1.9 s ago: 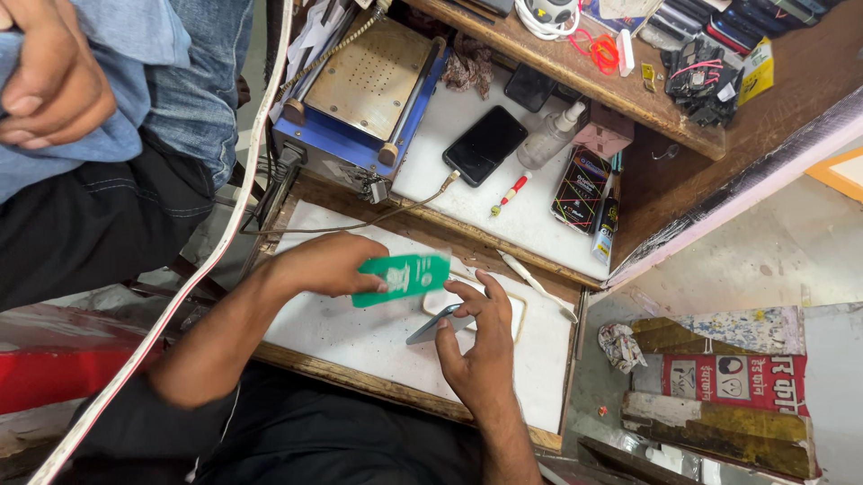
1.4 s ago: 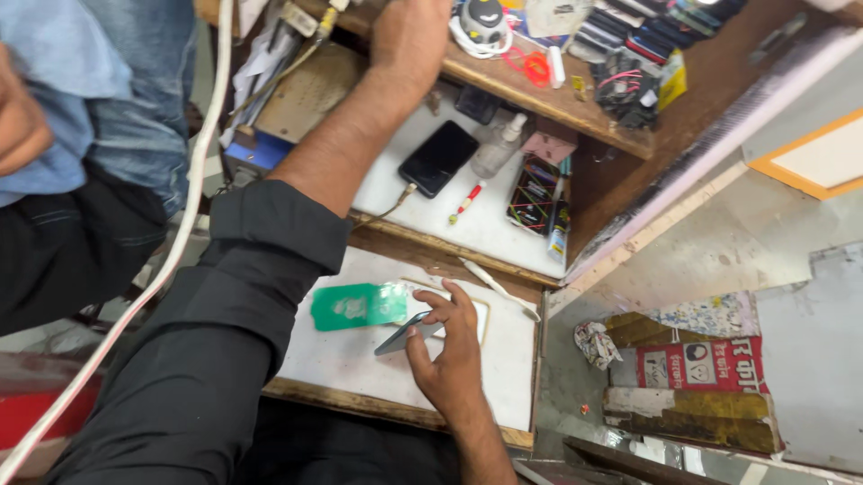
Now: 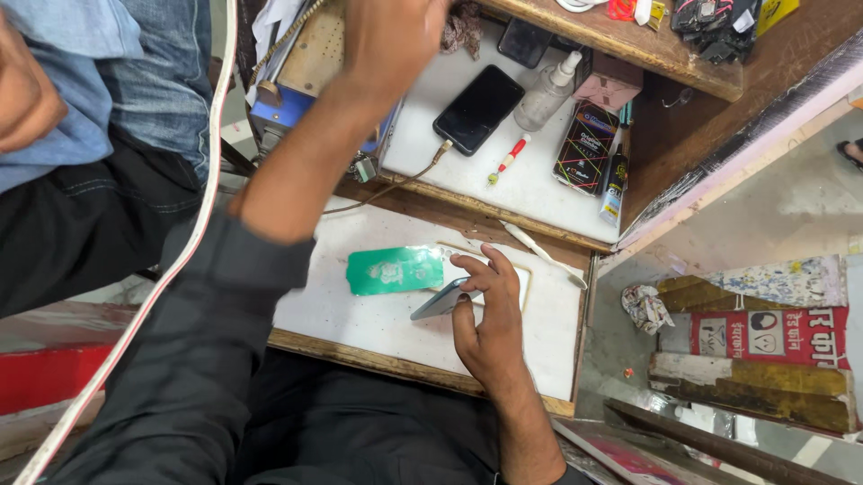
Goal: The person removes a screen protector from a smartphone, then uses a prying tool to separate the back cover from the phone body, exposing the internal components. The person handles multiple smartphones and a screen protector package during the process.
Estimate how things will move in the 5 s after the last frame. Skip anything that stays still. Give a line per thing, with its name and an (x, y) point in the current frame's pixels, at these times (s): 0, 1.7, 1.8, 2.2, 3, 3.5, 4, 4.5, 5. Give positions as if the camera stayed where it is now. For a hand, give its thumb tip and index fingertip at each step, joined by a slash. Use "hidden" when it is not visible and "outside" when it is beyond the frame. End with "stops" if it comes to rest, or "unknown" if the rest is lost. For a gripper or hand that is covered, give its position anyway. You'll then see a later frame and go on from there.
blue-gray smartphone: (444, 299) (447, 305) (453, 300) (461, 283) (453, 274) (411, 295) (414, 294) (425, 287) (418, 291)
thin black prying tool: hidden hidden hidden (417, 279) (440, 264) (422, 269) (404, 275) (410, 284) (402, 289)
right hand: (469, 299)/(467, 287) (473, 312)/(470, 297) (483, 305)/(484, 291) (476, 285)/(489, 266) (450, 282)/(451, 262) (426, 296)/(416, 281) (434, 301)/(426, 280) (433, 302)/(424, 278) (444, 301)/(426, 272)

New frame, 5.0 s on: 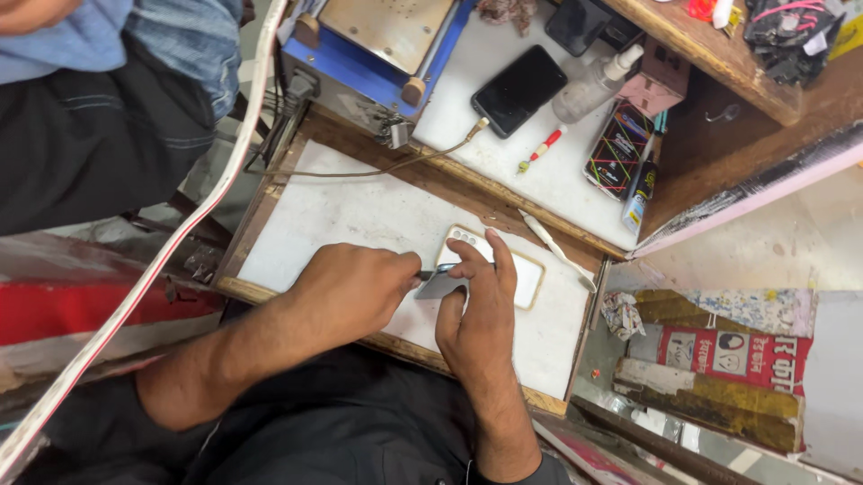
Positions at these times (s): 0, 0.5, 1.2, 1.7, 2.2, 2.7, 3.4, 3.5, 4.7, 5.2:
blue-gray smartphone: (442, 280) (458, 268) (467, 273) (469, 272) (469, 279) (469, 284) (478, 268) (476, 268) (471, 261) (466, 263)
thin black prying tool: (423, 275) (439, 267) (432, 289) (407, 274) (327, 215) (254, 144) (253, 139) (252, 139) (428, 262) (434, 268)
left hand: (408, 282)/(405, 278) (426, 282)/(419, 277) (426, 294)/(420, 290) (388, 268)/(389, 260) (342, 219)/(343, 210) (269, 159)/(257, 175) (251, 154)/(256, 160) (248, 156)/(252, 159) (419, 273)/(422, 265) (419, 278)/(419, 266)
right hand: (468, 294)/(456, 261) (458, 289)/(457, 257) (446, 279)/(468, 268) (447, 274)/(472, 268) (451, 283)/(479, 278) (450, 288)/(477, 284) (457, 270)/(493, 267) (454, 270)/(490, 266) (445, 264)/(480, 254) (444, 268)/(472, 240)

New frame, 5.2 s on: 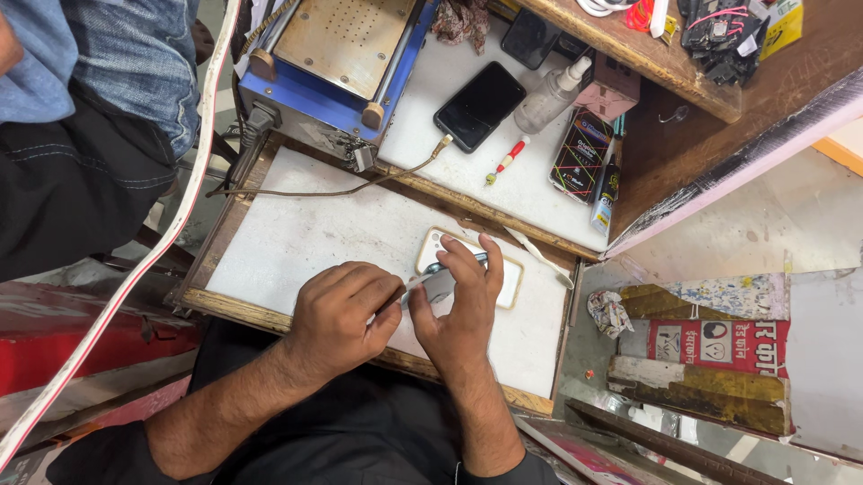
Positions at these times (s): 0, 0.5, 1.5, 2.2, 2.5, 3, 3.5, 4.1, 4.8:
blue-gray smartphone: (441, 279) (442, 279) (442, 292) (447, 286) (452, 287) (461, 288) (440, 280) (436, 281) (417, 290)
left hand: (395, 298)/(394, 286) (408, 288)/(405, 267) (425, 277)/(439, 260) (426, 287)/(444, 273) (468, 293)/(474, 282) (430, 301)/(447, 287) (413, 293)/(418, 270) (407, 295)/(394, 289) (394, 308)/(388, 298)
right hand: (421, 285)/(444, 256) (419, 287)/(445, 264) (401, 275)/(456, 270) (419, 302)/(467, 260) (425, 298)/(440, 271) (400, 297)/(477, 271) (409, 294)/(445, 279) (425, 306)/(440, 279) (444, 298)/(439, 275)

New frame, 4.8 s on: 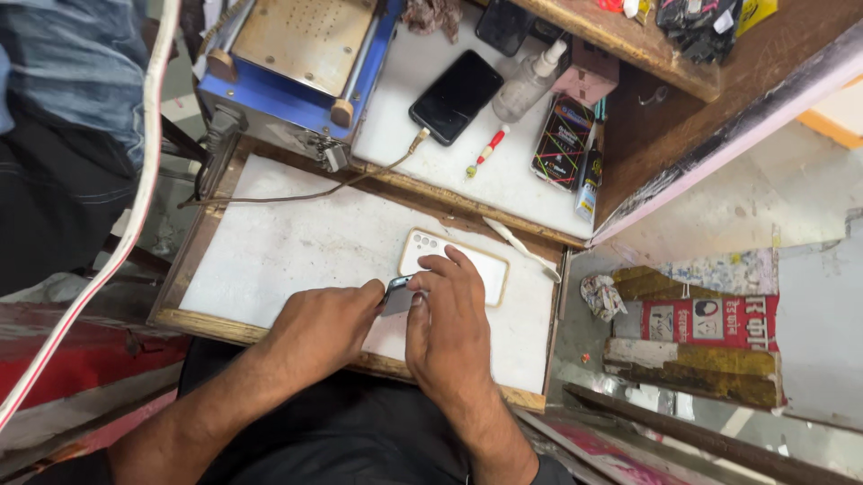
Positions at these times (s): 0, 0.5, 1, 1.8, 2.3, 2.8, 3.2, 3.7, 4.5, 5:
blue-gray smartphone: (398, 292) (405, 294) (419, 299) (416, 318) (406, 301) (439, 298) (429, 298) (429, 294) (454, 290) (456, 287)
thin black prying tool: hidden hidden hidden hidden (381, 273) (403, 309) (396, 305) (401, 307) hidden hidden
left hand: (377, 312)/(370, 302) (379, 316)/(376, 306) (380, 329)/(374, 321) (360, 339)/(365, 329) (376, 283)/(386, 267) (406, 320)/(414, 296) (399, 309)/(398, 293) (388, 321)/(383, 317) (423, 320)/(414, 320) (419, 320)/(412, 317)
right hand: (425, 300)/(417, 277) (421, 301)/(424, 290) (417, 315)/(443, 278) (443, 309)/(457, 275) (437, 298)/(424, 279) (424, 301)/(448, 288) (427, 315)/(442, 288) (446, 307)/(443, 284) (472, 292)/(475, 284) (473, 284)/(475, 272)

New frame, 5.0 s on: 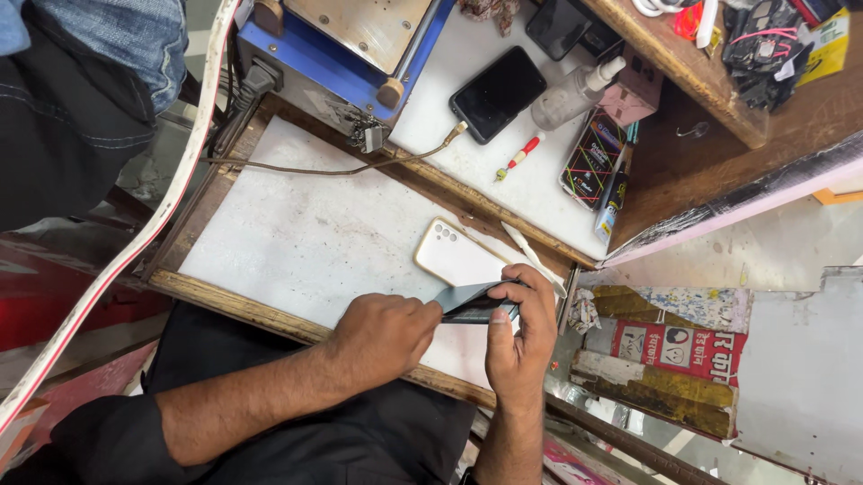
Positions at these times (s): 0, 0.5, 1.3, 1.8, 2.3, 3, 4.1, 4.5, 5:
blue-gray smartphone: (476, 304) (476, 303) (480, 306) (486, 322) (459, 324) (453, 318) (456, 311) (456, 313) (453, 322)
thin black prying tool: hidden hidden (430, 321) (419, 325) (407, 331) (397, 322) (394, 303) (388, 299) (384, 308)
left hand: (428, 329)/(422, 325) (425, 329)/(424, 320) (416, 334)/(413, 324) (411, 339)/(412, 329) (391, 331)/(401, 320) (380, 316)/(395, 309) (387, 299)/(398, 293) (376, 295)/(388, 288) (345, 335)/(357, 331)
right hand: (496, 306)/(496, 292) (508, 303)/(503, 286) (518, 308)/(511, 290) (537, 336)/(527, 323) (510, 341)/(506, 322) (507, 325)/(500, 314) (510, 316)/(499, 302) (511, 319)/(499, 307) (500, 329)/(497, 323)

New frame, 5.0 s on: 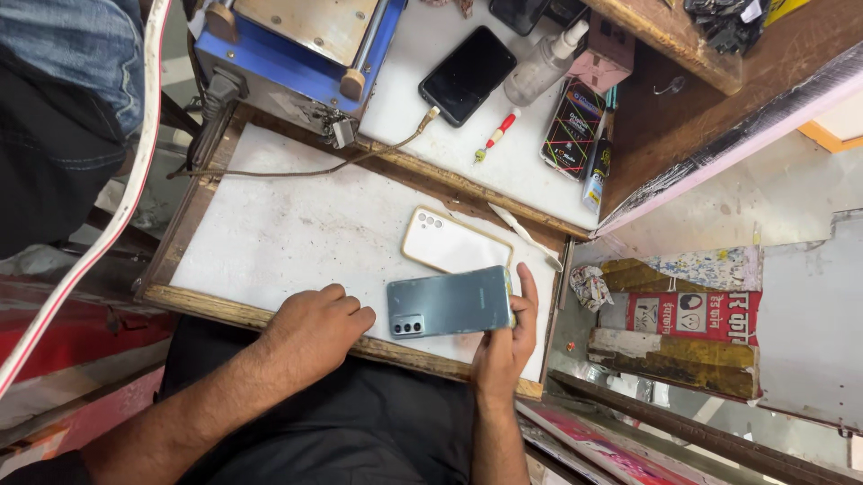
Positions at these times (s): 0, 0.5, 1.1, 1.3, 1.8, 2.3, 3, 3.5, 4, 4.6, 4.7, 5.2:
blue-gray smartphone: (449, 303) (452, 305) (476, 312) (481, 303) (487, 300) (460, 294) (461, 301) (455, 298) (452, 302) (441, 307) stops
thin black prying tool: (378, 295) (372, 304) (431, 311) (426, 306) (412, 296) (398, 286) hidden hidden (401, 301) (397, 302) stops
left hand: (345, 328)/(356, 322) (374, 313)/(368, 305) (414, 318)/(419, 309) (424, 323)/(427, 315) (410, 316)/(408, 309) (396, 296)/(392, 289) (410, 305)/(424, 292) (387, 302)/(389, 292) (396, 308)/(395, 300) (382, 310)/(385, 304) (378, 309)/(383, 304) (373, 313)/(382, 306)
right hand: (496, 305)/(492, 299) (486, 319)/(460, 326) (520, 330)/(496, 323) (488, 315)/(506, 310) (519, 313)/(528, 300) (517, 303)/(516, 300) (507, 320)/(504, 307) (508, 319)/(501, 305) (455, 318)/(454, 314) (448, 317)/(452, 320) (448, 317)/(451, 320) (444, 315)/(451, 328)

